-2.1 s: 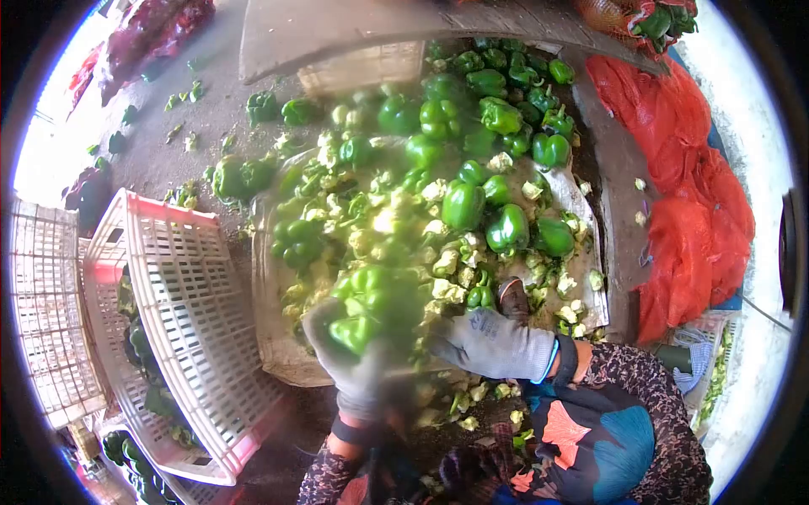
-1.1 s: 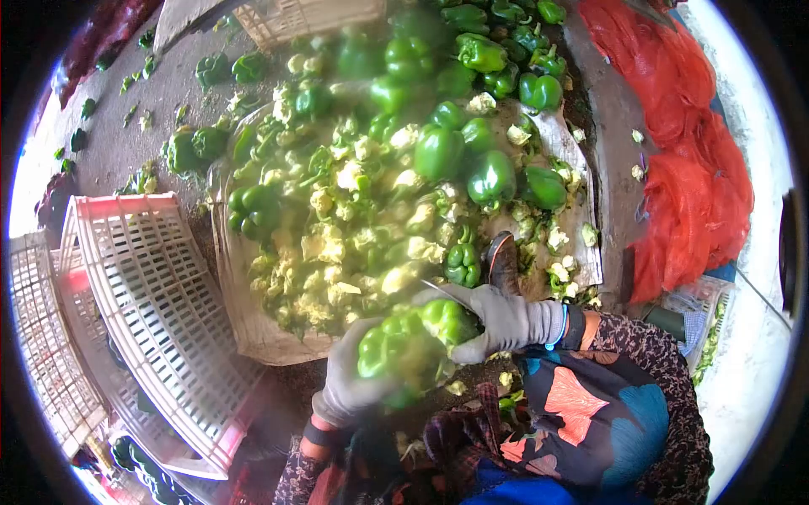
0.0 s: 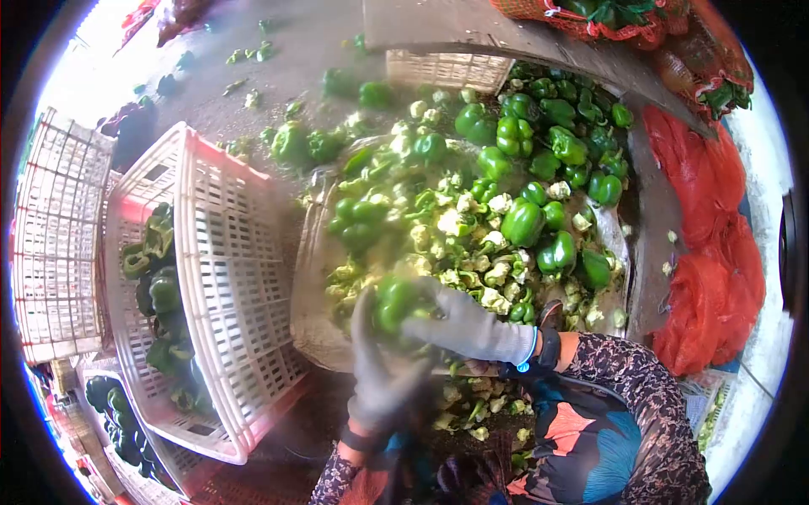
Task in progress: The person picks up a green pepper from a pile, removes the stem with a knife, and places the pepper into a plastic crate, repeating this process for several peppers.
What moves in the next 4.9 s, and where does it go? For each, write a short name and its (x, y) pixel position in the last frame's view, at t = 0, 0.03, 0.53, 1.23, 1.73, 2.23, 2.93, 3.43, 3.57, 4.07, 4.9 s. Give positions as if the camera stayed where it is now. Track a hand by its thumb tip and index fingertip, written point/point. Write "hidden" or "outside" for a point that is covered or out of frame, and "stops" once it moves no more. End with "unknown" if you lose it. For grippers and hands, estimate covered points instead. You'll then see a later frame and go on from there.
small knife: hidden hidden hidden hidden hidden hidden hidden hidden (531, 267) (553, 269) (525, 273)
light green bell pepper: (397, 307) (400, 307) (453, 329) hidden hidden hidden hidden hidden hidden hidden hidden
large green bell pepper: (522, 222) (522, 222) (522, 222) (522, 222) (520, 226) (519, 241) (479, 278) (505, 281) (502, 301) (512, 304) (501, 317)
left hand: (427, 349)/(364, 290) (429, 347)/(363, 289) (451, 338)/(447, 304) (167, 197)/(157, 171) (501, 264)/(501, 249) (539, 256)/(506, 236) (517, 296)/(470, 247) (532, 304)/(490, 249) (532, 316)/(491, 268) (515, 318)/(502, 278) (515, 323)/(504, 277)
right hand: (406, 338)/(399, 288) (411, 337)/(403, 288) (464, 353)/(454, 320) (527, 316)/(521, 259) (527, 222)/(541, 204) (561, 252)/(545, 236) (519, 317)/(520, 321) (529, 314)/(516, 251) (517, 324)/(522, 256) (554, 306)/(527, 270) (517, 296)/(514, 279)

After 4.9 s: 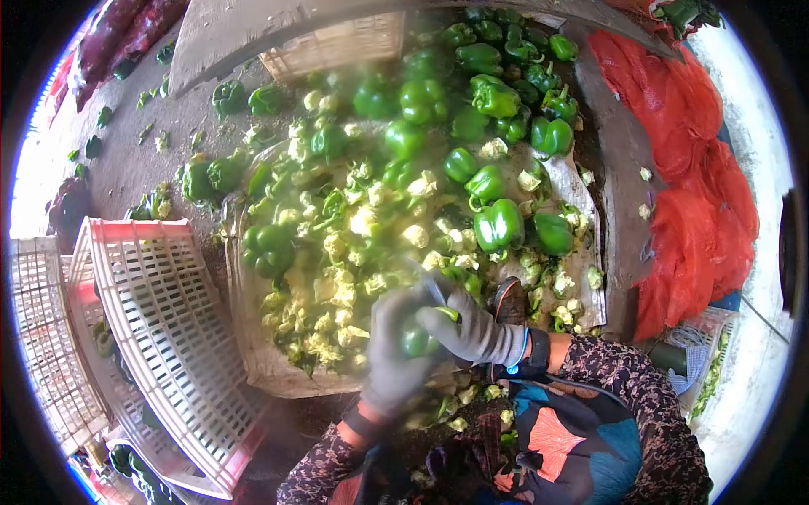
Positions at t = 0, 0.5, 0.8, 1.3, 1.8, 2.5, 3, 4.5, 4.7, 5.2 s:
small knife: (432, 287) hidden hidden hidden hidden hidden (451, 242) hidden hidden (427, 296)
large green bell pepper: (423, 332) (369, 287) (115, 327) hidden hidden hidden hidden hidden hidden hidden
glossy green bell pepper: (498, 226) (498, 226) (498, 226) (498, 226) (500, 233) (443, 209) (410, 267) (431, 360) (431, 354) (411, 330)
left hand: (439, 338)/(410, 294) (363, 348)/(352, 314) (121, 382)/(106, 368) (123, 331)/(107, 320) (411, 307)/(423, 254) (446, 236)/(408, 195) (419, 286)/(381, 235) (421, 383)/(423, 329) (407, 376)/(410, 323) (406, 339)/(395, 315)
right hand: (423, 320)/(421, 296) (450, 353)/(427, 305) (490, 318)/(468, 291) (500, 297)/(494, 254) (518, 234)/(514, 223) (477, 223)/(466, 194) (456, 265)/(454, 255) (467, 383)/(440, 351) (467, 371)/(434, 332) (445, 349)/(428, 289)

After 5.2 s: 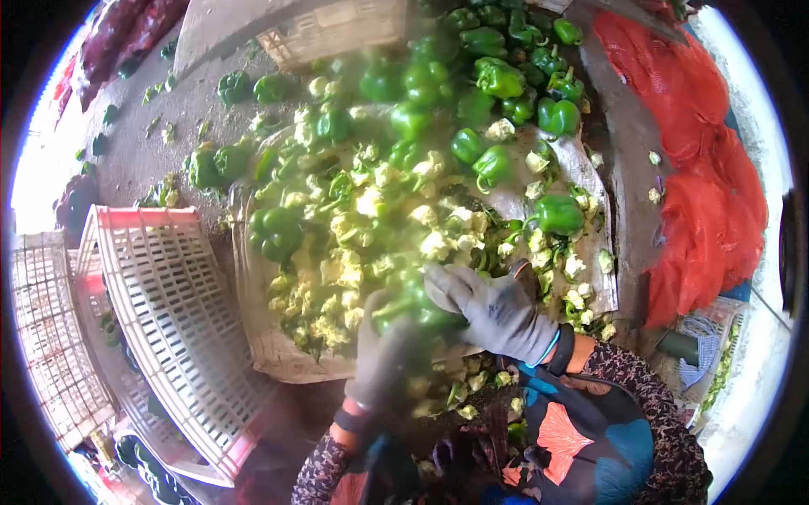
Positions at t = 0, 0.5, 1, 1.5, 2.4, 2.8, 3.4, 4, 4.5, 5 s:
small knife: (434, 273) (436, 282) (438, 294) (535, 278) (478, 281) (474, 246) (440, 291) hidden hidden hidden
glossy green bell pepper: (417, 307) (418, 294) (428, 361) (112, 415) hidden hidden hidden hidden hidden hidden
small green bell pepper: (483, 289) (483, 289) (483, 289) (483, 289) (427, 290) (428, 287) (402, 282) (440, 328) (442, 297) (450, 325)
left hand: (411, 315)/(400, 293) (335, 295)/(395, 273) (423, 355)/(430, 339) (182, 409)/(180, 388) (441, 289)/(436, 258) (454, 313)/(413, 257) (410, 292)/(387, 260) (459, 331)/(431, 297) (428, 294)/(402, 265) (427, 305)/(437, 308)
right hand: (453, 329)/(435, 265) (473, 281)/(462, 295) (450, 352)/(435, 285) (536, 304)/(520, 315) (452, 324)/(456, 250) (469, 294)/(452, 241) (463, 319)/(455, 300) (449, 350)/(449, 310) (459, 311)/(462, 272) (461, 336)/(460, 296)

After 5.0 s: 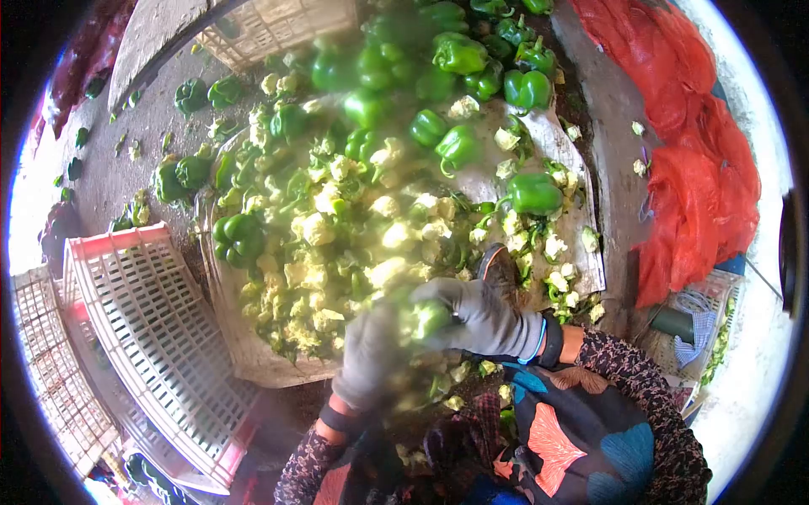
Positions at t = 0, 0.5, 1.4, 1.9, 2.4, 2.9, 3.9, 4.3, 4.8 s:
small knife: hidden (461, 235) (410, 254) (510, 196) (446, 235) (445, 139) (280, 201) (310, 317) hidden
small green bell pepper: (421, 321) (423, 298) (430, 338) (173, 358) hidden hidden hidden hidden hidden
lobed green bell pepper: (238, 239) (238, 239) (238, 239) (238, 239) (238, 239) (233, 224) (284, 277) (291, 291) (309, 297)
left hand: (380, 310)/(397, 308) (419, 314)/(405, 271) (417, 330)/(424, 318) (322, 380)/(328, 346) (234, 291)/(211, 257) (250, 239)/(208, 206) (258, 312)/(243, 256) (289, 323)/(234, 295) (284, 332)/(255, 275)
right hand: (421, 340)/(416, 298) (452, 291)/(430, 271) (417, 282)/(418, 279) (492, 218)/(489, 211) (471, 258)/(466, 229) (422, 171)/(425, 172) (311, 296)/(298, 219) (324, 346)/(339, 334) (333, 333)/(315, 245)

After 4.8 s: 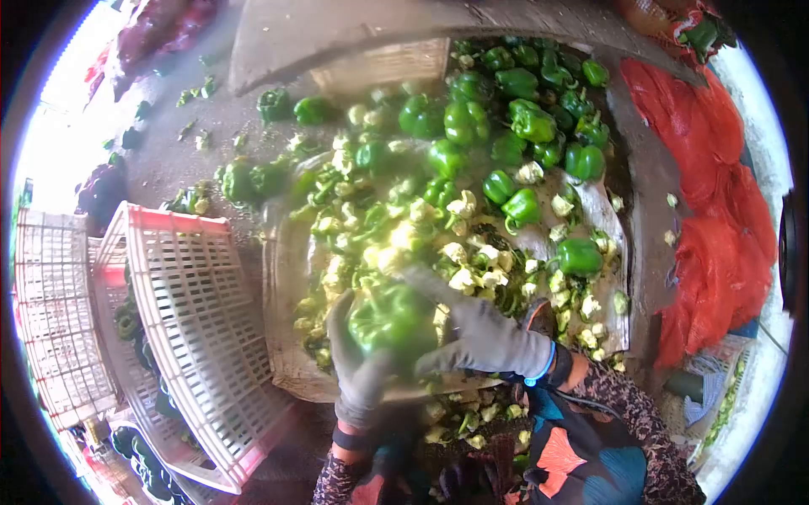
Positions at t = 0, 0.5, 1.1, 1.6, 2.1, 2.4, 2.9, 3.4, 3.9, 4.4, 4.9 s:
small knife: hidden hidden hidden hidden hidden hidden hidden (597, 242) (513, 270) (450, 315) (475, 316)
lobed green bell pepper: (389, 321) (434, 356) (417, 329) (442, 326) (427, 357) (193, 376) hidden hidden hidden hidden hidden
dark green bell pepper: (579, 256) (579, 256) (579, 256) (579, 256) (579, 256) (579, 256) (579, 256) (569, 256) (452, 309) (419, 303) (389, 300)
left hand: (383, 345)/(346, 291) (431, 378)/(417, 329) (425, 354)/(381, 310) (438, 357)/(417, 314) (413, 390)/(418, 358) (205, 396)/(176, 354) (146, 320)/(124, 304) (299, 348)/(249, 286) (465, 317)/(424, 281) (441, 321)/(392, 279) (367, 305)/(384, 271)
right hand: (421, 353)/(418, 275) (452, 381)/(444, 336) (429, 355)/(427, 316) (433, 365)/(429, 346) (441, 395)/(415, 362) (479, 381)/(471, 359) (506, 355)/(507, 294) (582, 266)/(584, 240) (512, 300)/(511, 287) (468, 336)/(469, 337) (477, 350)/(474, 329)

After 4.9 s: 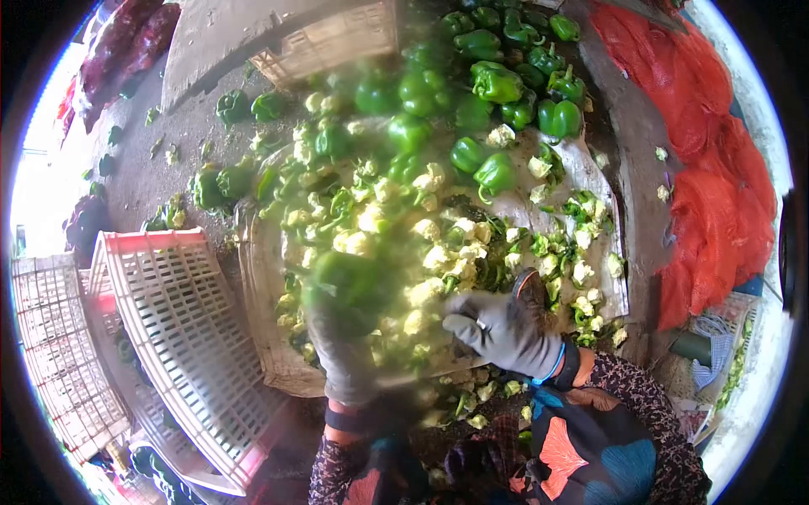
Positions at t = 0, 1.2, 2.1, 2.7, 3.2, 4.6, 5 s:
small knife: (442, 298) hidden hidden hidden hidden (418, 341) hidden
dark green bell pepper: (348, 290) (433, 292) (337, 307) hidden hidden hidden hidden
green bell pepper: (377, 93) (377, 93) (377, 93) (377, 93) (374, 92) (376, 294) (365, 301)
left hand: (313, 301)/(336, 262) (449, 331)/(416, 287) (354, 365)/(335, 360) (173, 438)/(168, 432) (251, 303)/(249, 284) (396, 320)/(340, 279) (368, 329)/(323, 279)
right hand: (445, 336)/(444, 311) (434, 323)/(431, 298) (481, 328)/(456, 300) (488, 297)/(481, 262) (369, 72)/(379, 68) (434, 354)/(439, 342) (429, 343)/(420, 278)

